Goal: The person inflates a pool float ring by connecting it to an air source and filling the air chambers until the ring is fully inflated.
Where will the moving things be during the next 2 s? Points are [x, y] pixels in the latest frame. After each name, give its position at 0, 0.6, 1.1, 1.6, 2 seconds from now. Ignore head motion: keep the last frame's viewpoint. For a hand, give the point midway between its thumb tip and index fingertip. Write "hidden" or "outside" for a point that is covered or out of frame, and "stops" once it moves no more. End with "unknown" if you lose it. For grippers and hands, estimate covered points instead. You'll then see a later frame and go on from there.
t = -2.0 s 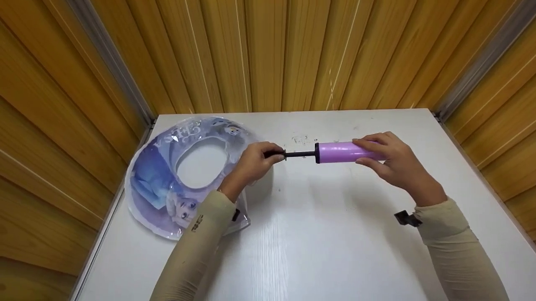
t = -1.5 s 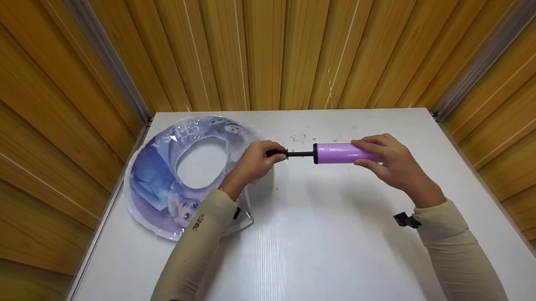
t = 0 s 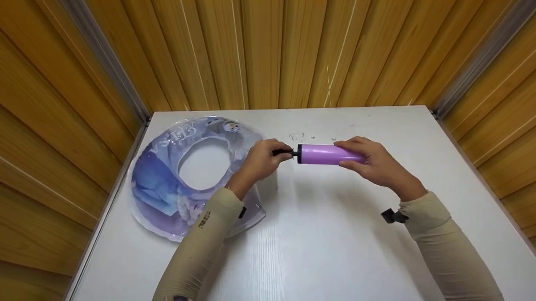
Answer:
purple hand air pump: [320, 155] [320, 152] [321, 150] [329, 151] [343, 152]
right hand: [343, 158] [344, 154] [346, 154] [356, 154] [369, 155]

